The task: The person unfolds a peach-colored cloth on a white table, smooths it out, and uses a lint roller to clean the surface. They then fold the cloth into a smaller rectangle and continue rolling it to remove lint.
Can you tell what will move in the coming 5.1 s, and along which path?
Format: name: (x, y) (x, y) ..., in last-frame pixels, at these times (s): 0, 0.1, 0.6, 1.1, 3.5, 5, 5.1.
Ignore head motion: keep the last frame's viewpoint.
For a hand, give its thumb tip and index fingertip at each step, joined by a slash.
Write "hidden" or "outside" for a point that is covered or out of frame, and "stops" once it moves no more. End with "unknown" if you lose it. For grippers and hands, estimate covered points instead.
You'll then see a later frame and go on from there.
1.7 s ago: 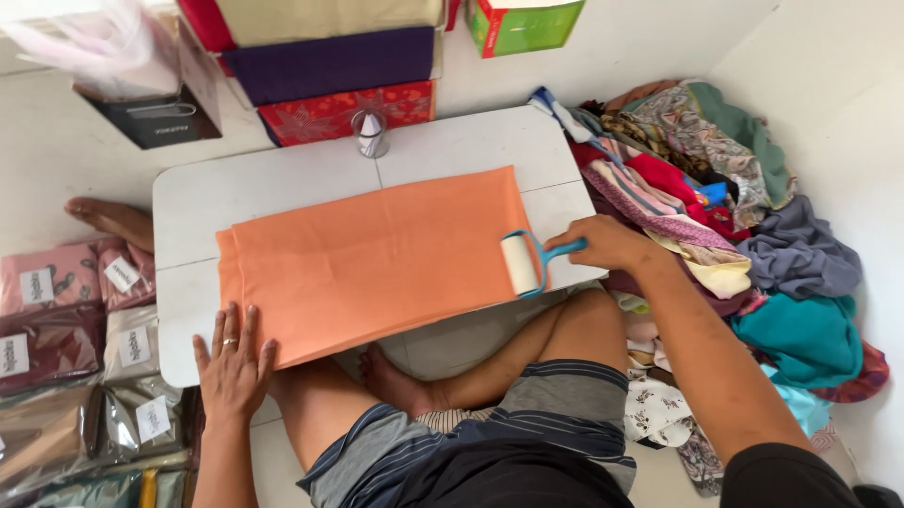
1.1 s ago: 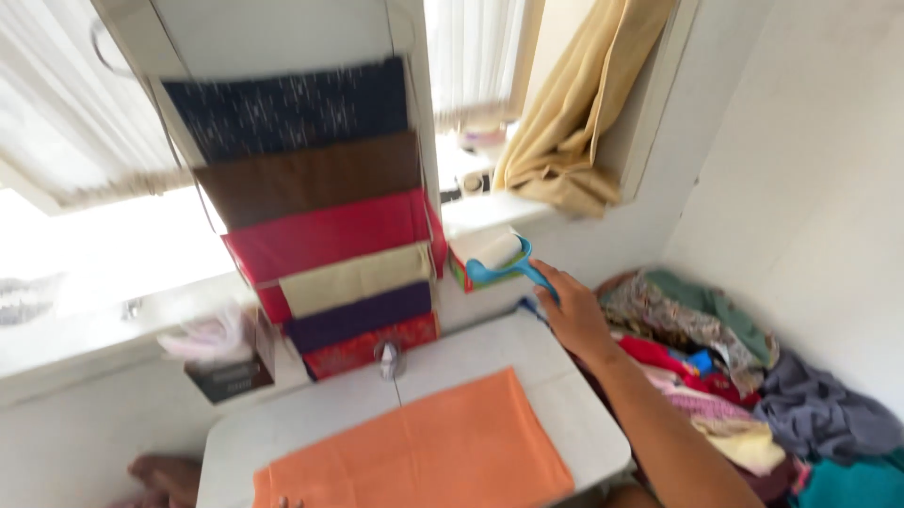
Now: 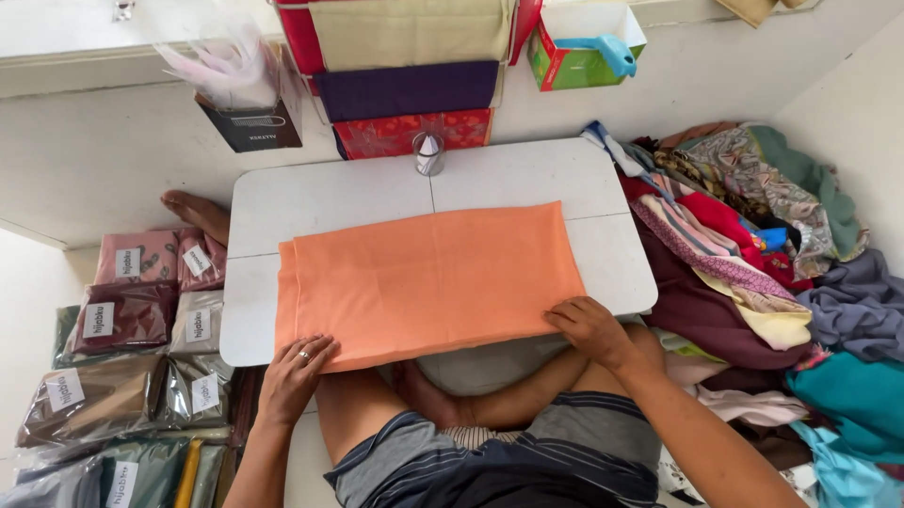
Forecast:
blue-handled lint roller: (596, 49) (596, 49) (596, 49) (596, 49) (510, 183) (466, 265) (467, 270)
left hand: (320, 354)/(335, 344) (310, 366)/(331, 358) (301, 312)/(301, 304) (298, 286)/(297, 293) unknown
right hand: (556, 316)/(547, 316) (568, 320)/(556, 323) (581, 264)/(573, 262) (574, 240)/(571, 246) (554, 184)/(539, 156) (498, 264)/(477, 249) (501, 266)/(479, 253)

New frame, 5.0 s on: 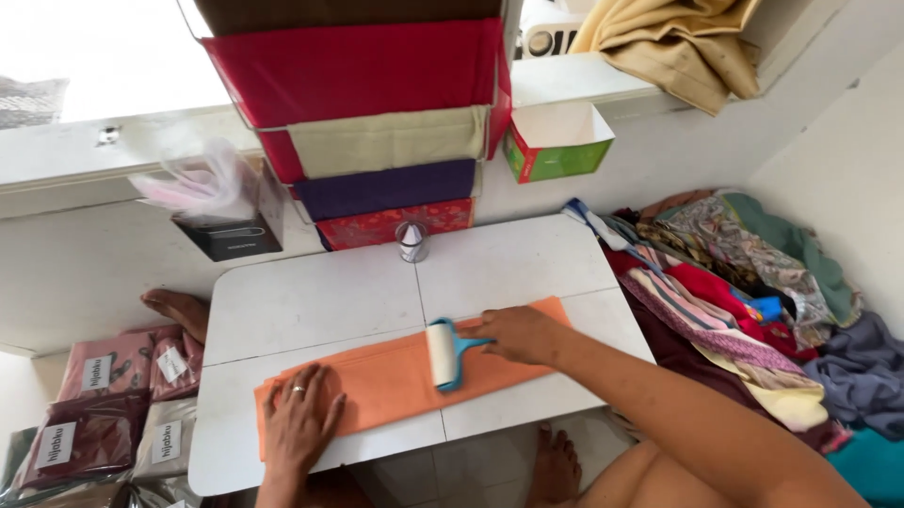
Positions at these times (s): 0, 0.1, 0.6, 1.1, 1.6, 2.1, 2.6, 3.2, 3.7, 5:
blue-handled lint roller: (452, 351) (452, 356) (500, 341) (514, 337) (559, 325) (572, 323) (460, 363) (468, 355) (322, 398) (295, 432)
left hand: (341, 403)/(326, 372) (337, 404)/(325, 369) (335, 407)/(322, 368) (336, 406)/(325, 375) (336, 401)/(315, 380) (338, 402)/(317, 392) (316, 422)/(319, 400) (321, 414)/(319, 392) (274, 408)/(277, 389) (247, 407)/(255, 390)
right hand: (483, 350)/(462, 334) (487, 352)/(464, 338) (538, 338)/(513, 325) (552, 335)/(525, 320) (596, 324)/(570, 310) (604, 324)/(578, 313) (502, 369)/(477, 354) (501, 354)/(476, 340) (348, 398)/(324, 385) (309, 434)/(287, 423)

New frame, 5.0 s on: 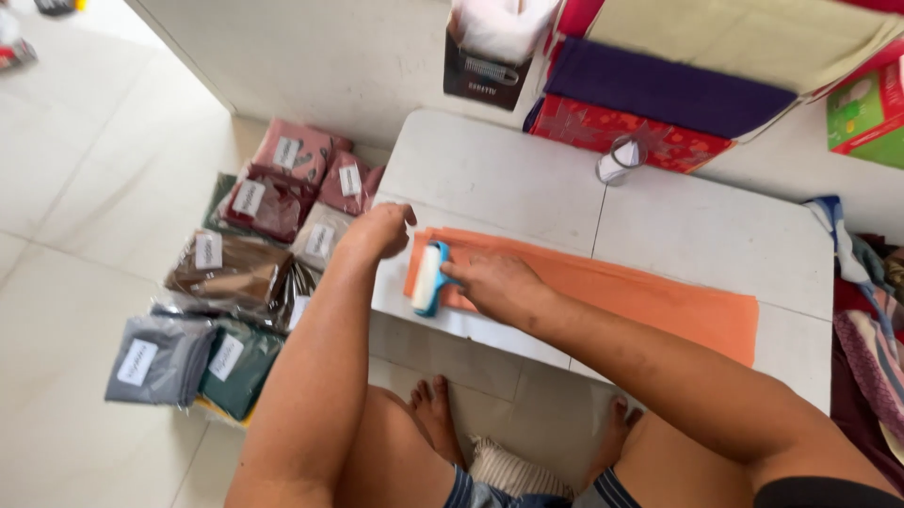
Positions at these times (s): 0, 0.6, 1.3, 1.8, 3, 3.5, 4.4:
blue-handled lint roller: (435, 278) (488, 281) (714, 323) (708, 331) (781, 324) (680, 338) (575, 280)
left hand: (401, 236)/(410, 224) (427, 259)/(436, 244) (419, 288)/(430, 252) (418, 285)/(427, 255) (440, 260)/(432, 240) (433, 279)/(435, 241) (433, 255)/(436, 239)
right hand: (460, 288)/(445, 269) (520, 294)/(501, 272) (769, 342)/(733, 312) (765, 354)/(732, 322) (845, 335)/(793, 307) (740, 358)/(699, 327) (613, 283)/(587, 264)

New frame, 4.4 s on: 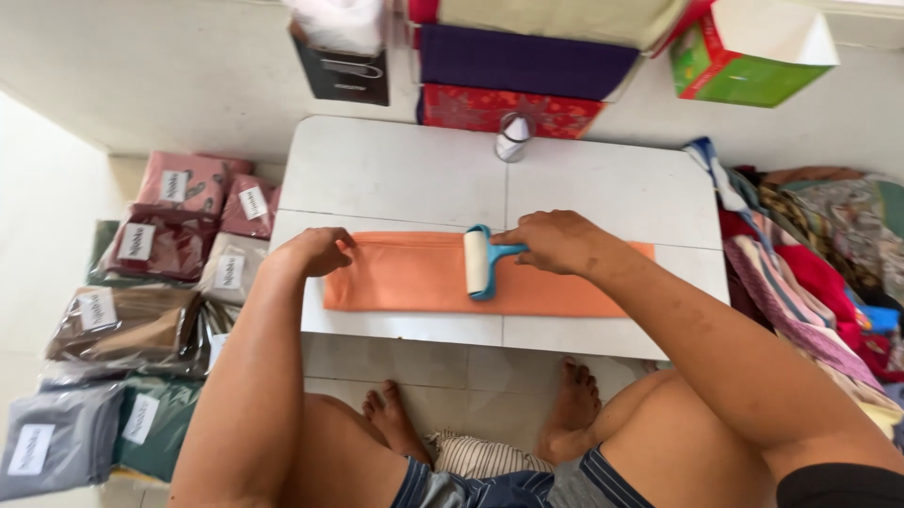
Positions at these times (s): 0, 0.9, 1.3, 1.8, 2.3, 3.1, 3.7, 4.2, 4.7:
blue-handled lint roller: (484, 261) (495, 263) (655, 271) (551, 298) (645, 293) (340, 290) (489, 264) (611, 217) (805, 48)
left hand: (347, 264)/(348, 248) (354, 280)/(358, 258) (359, 273)/(355, 261) (363, 277)/(356, 261) (359, 266)/(360, 256) (338, 245)/(349, 237) (394, 269)/(395, 257) (410, 239)/(414, 235) (415, 271)/(416, 267)
right hand: (519, 257)/(494, 243) (540, 275)/(511, 249) (703, 280)/(676, 257) (600, 309)/(572, 287) (690, 299)/(661, 275) (373, 299)/(352, 274) (525, 272)/(493, 252) (652, 229)/(631, 197) (829, 90)/(872, 54)

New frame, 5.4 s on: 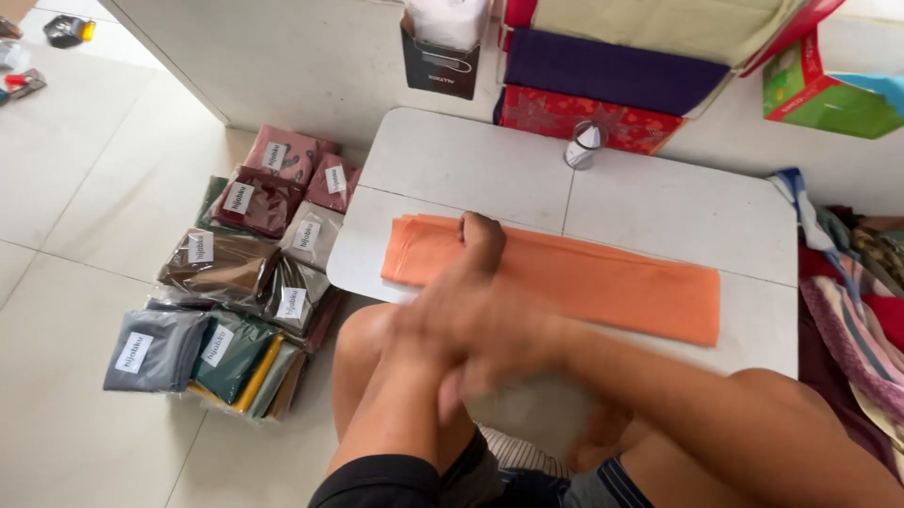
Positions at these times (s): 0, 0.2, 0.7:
peach-colored cloth: (554, 275) (542, 271) (575, 269)
left hand: (479, 232)/(476, 236) (475, 251)/(471, 234) (442, 241)/(442, 232)
right hand: (477, 361)/(456, 323) (582, 241)/(600, 208) (681, 291)/(719, 270)

